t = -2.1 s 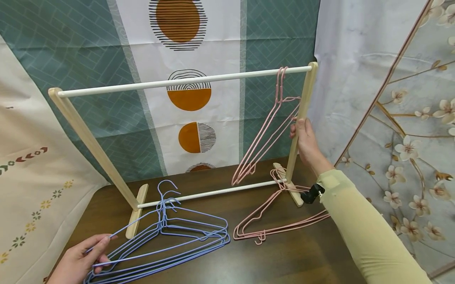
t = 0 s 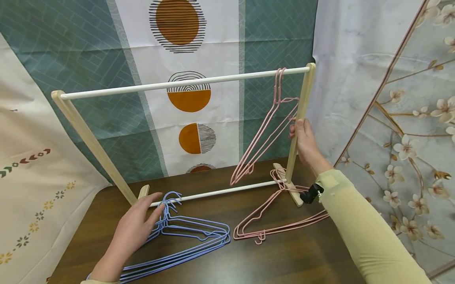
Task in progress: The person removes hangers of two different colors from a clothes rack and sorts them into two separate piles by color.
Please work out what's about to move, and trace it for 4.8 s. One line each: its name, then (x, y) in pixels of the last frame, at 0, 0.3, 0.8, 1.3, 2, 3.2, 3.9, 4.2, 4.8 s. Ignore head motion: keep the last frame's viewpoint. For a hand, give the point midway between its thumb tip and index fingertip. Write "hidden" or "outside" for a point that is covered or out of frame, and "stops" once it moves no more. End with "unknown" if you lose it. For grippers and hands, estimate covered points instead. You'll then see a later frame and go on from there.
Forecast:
pink wire hanger: (266, 132) (266, 132) (266, 132) (266, 132) (268, 131) (258, 127) (235, 132) (224, 139) (211, 134)
left hand: (160, 200) (183, 185) (219, 170) (238, 160) (243, 159) (227, 149) (196, 161) (181, 168) (165, 171)

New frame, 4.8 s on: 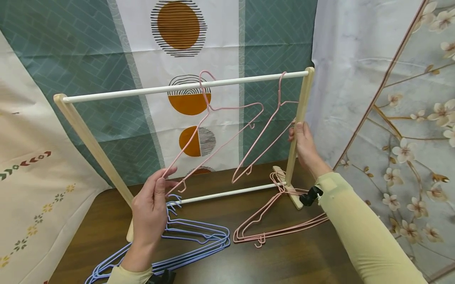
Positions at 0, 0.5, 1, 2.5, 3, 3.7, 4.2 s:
pink wire hanger: (211, 136) (213, 145) (222, 172) (280, 200) (282, 207) (283, 212) (284, 216)
left hand: (166, 173) (162, 178) (171, 195) (242, 203) (246, 208) (247, 220) (240, 193)

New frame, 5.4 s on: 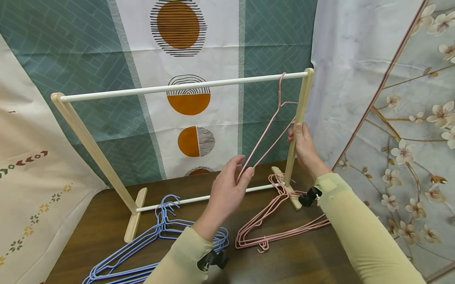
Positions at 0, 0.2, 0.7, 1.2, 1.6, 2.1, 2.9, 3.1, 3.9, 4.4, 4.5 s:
pink wire hanger: (271, 134) (271, 134) (271, 134) (272, 132) (271, 129) (266, 121) (246, 130) (241, 139) (237, 186) (258, 199) (263, 199)
left hand: (247, 162) (248, 161) (249, 161) (249, 161) (246, 158) (239, 155) (215, 173) (206, 181) (193, 207) (213, 210) (219, 209)

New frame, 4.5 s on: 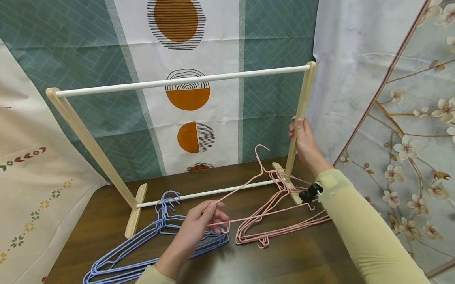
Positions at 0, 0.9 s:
pink wire hanger: (263, 196) (283, 199)
left hand: (219, 206) (251, 204)

